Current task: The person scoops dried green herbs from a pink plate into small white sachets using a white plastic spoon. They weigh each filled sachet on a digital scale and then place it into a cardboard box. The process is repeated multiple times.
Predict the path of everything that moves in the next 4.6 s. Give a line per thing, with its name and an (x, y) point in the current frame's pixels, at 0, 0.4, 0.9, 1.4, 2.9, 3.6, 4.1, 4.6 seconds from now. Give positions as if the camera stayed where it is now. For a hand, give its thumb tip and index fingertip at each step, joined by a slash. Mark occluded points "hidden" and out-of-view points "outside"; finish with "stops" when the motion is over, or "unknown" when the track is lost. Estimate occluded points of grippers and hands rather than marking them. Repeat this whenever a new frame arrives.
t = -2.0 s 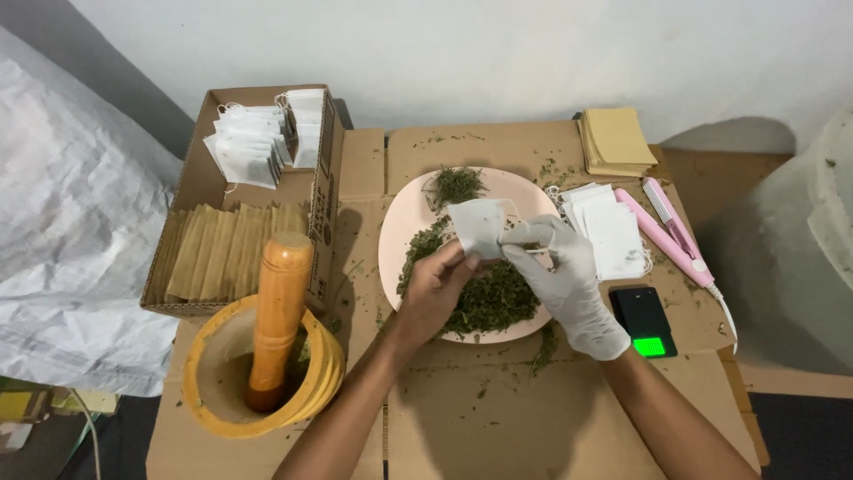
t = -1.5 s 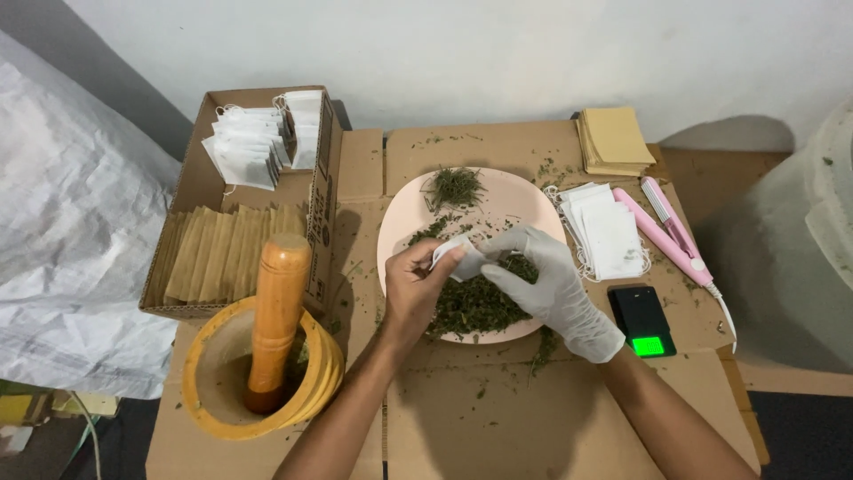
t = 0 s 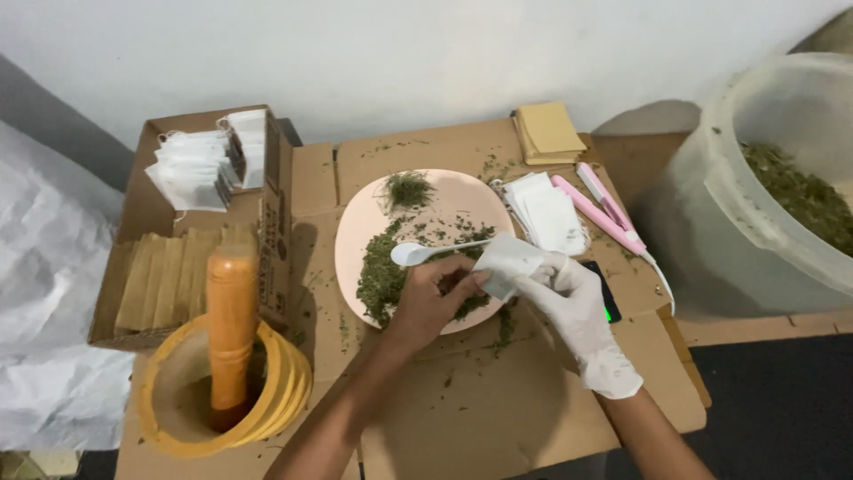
white sachet: (508, 265) (600, 262) (623, 264) (620, 263) (599, 253) (346, 183) (187, 169) (150, 180)
left hand: (481, 272)/(483, 279) (573, 258)/(568, 259) (604, 245)/(600, 244) (598, 243)/(592, 241) (573, 248)/(578, 234) (319, 174)/(325, 173) (157, 173)/(157, 144) (101, 211)/(69, 168)
right hand: (517, 287)/(524, 274) (611, 277)/(634, 262) (631, 275)/(659, 251) (648, 273)/(665, 256) (608, 253)/(626, 215) (353, 211)/(352, 213) (221, 179)/(221, 159) (164, 189)/(177, 183)

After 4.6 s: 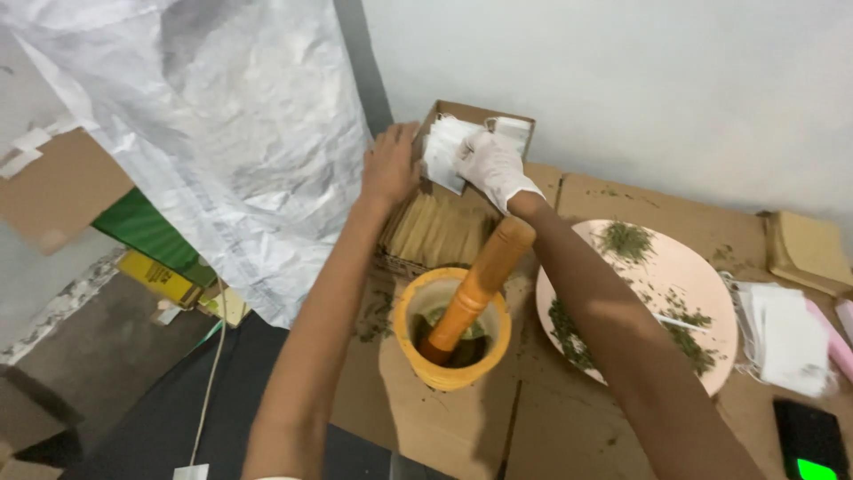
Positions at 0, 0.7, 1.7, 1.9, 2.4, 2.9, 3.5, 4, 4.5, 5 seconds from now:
white sachet: hidden hidden hidden hidden hidden hidden (825, 356) (847, 360) outside (772, 324)
left hand: (417, 164)/(416, 126) (424, 174)/(420, 159) (418, 170)/(426, 162) (417, 165)/(427, 160) (464, 131)/(476, 99) (678, 329)/(706, 312) (790, 376)/(827, 358) (801, 371)/(843, 350) (829, 372)/(847, 348) (775, 323)/(758, 335)
right hand: (452, 165)/(460, 163) (447, 162)/(452, 155) (453, 169)/(462, 145) (455, 169)/(462, 145) (490, 169)/(504, 151) (686, 335)/(685, 301) (823, 374)/outside outside outside (785, 318)/(786, 310)

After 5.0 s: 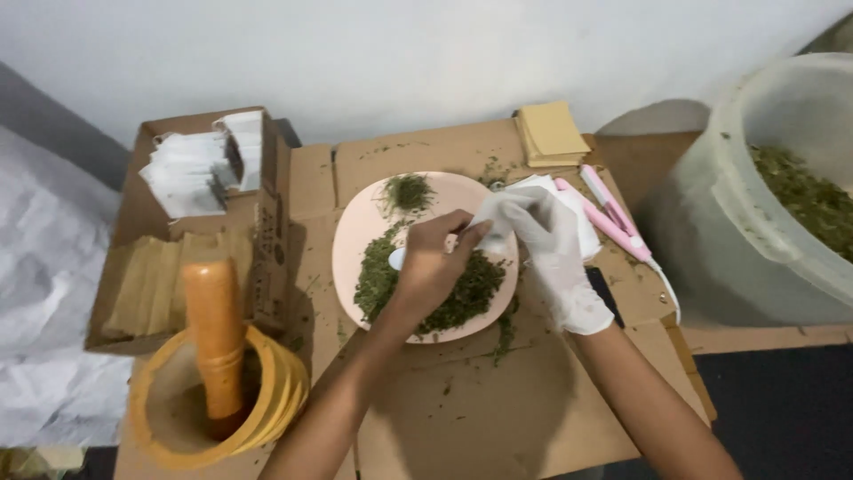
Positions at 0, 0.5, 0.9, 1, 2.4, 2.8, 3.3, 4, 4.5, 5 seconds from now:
white sachet: (494, 221) (420, 226) (411, 241) (410, 240) (396, 234) (395, 238) (378, 226) (396, 246) (416, 258) (421, 260)
white plastic spoon: (399, 259) (399, 259) (399, 259) (399, 259) (425, 252) (439, 234) (440, 235) (446, 225) (456, 230) (453, 233)
left hand: (488, 222)/(487, 237) (417, 235)/(409, 243) (425, 240)/(413, 265) (428, 237)/(412, 267) (394, 231)/(395, 240) (397, 235)/(392, 234) (359, 232)/(391, 208) (414, 245)/(410, 249) (413, 258)/(417, 242) (442, 272)/(427, 231)
right hand: (504, 210)/(505, 202) (439, 242)/(451, 204) (418, 274)/(430, 241) (419, 265)/(427, 240) (450, 254)/(452, 241) (464, 243)/(469, 227) (476, 236)/(480, 227) (489, 212)/(488, 205) (520, 202)/(502, 208) (508, 209)/(496, 212)

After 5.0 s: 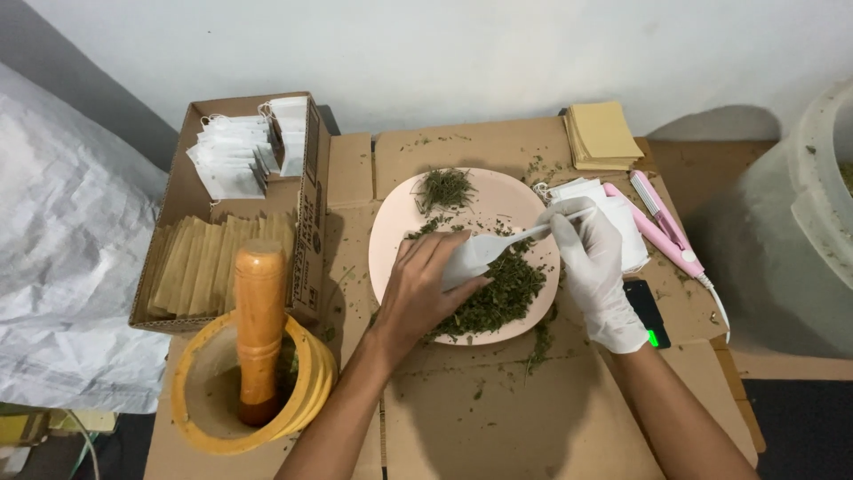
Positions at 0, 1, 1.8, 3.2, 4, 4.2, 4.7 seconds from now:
white sachet: (461, 264) (435, 248) (453, 254) (425, 240) stops
white plastic spoon: (507, 241) (502, 255) (525, 233) (487, 258) (530, 247) (493, 262) (480, 265)
left hand: (482, 277)/(470, 235) (462, 251)/(447, 216) (482, 266)/(465, 224) (453, 245)/(435, 213) stops
right hand: (560, 216)/(546, 219) (530, 225)/(520, 232) (583, 204)/(567, 210) (530, 228)/(517, 234) (560, 216)/(553, 223) (520, 234)/(512, 244) (512, 236)/(508, 247)

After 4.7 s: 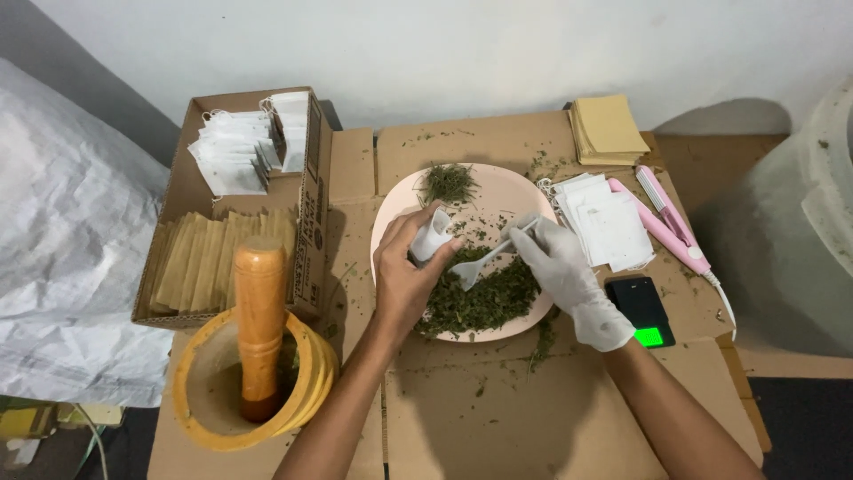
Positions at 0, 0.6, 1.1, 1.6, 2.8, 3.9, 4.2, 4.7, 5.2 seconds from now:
white sachet: (431, 236) (457, 252) (464, 258) (461, 256) (422, 231) (426, 233) (439, 240) (460, 258) (459, 256)
white plastic spoon: (484, 261) (533, 227) (509, 250) (501, 262) (495, 260) (489, 254) (522, 237) (517, 238) (505, 252)
left hand: (461, 240)/(439, 203) (490, 266)/(472, 223) (489, 269)/(478, 226) (485, 264)/(470, 225) (452, 236)/(423, 197) (458, 239)/(428, 197) (473, 251)/(442, 206) (488, 268)/(470, 221) (486, 265)/(469, 221)
right hand: (516, 232)/(512, 242) (603, 196)/(584, 203) (545, 235)/(534, 232) (514, 282)/(518, 277) (525, 233)/(516, 238) (527, 222)/(515, 232) (581, 202)/(565, 215) (579, 222)/(558, 227) (534, 261)/(528, 266)

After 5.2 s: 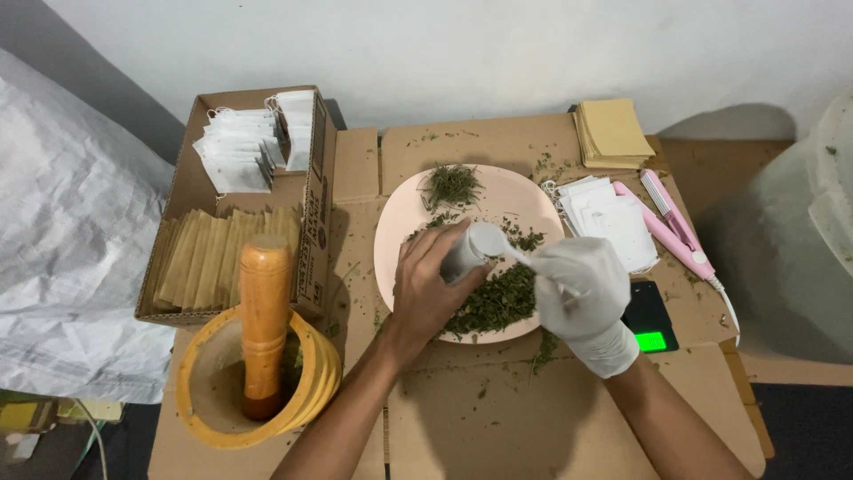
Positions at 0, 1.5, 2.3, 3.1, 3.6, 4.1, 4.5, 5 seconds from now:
white sachet: (462, 256) (477, 256) (482, 251) (488, 246) (510, 240) (618, 278) (693, 288) (687, 294)
white plastic spoon: (509, 252) (457, 235) stops
left hand: (489, 264)/(472, 221) (485, 255)/(486, 258) (490, 272)/(493, 247) (489, 248)/(479, 285) (479, 248)/(484, 253) (585, 268)/(583, 274) (668, 271)/(660, 275) (650, 269)/(650, 270)
right hand: (538, 260)/(531, 266) (494, 250)/(497, 242) (515, 243)/(512, 243) (524, 242)/(522, 240) (538, 235)/(542, 235) (651, 282)/(654, 274) (716, 298)/(727, 289) (736, 298)/(740, 293)

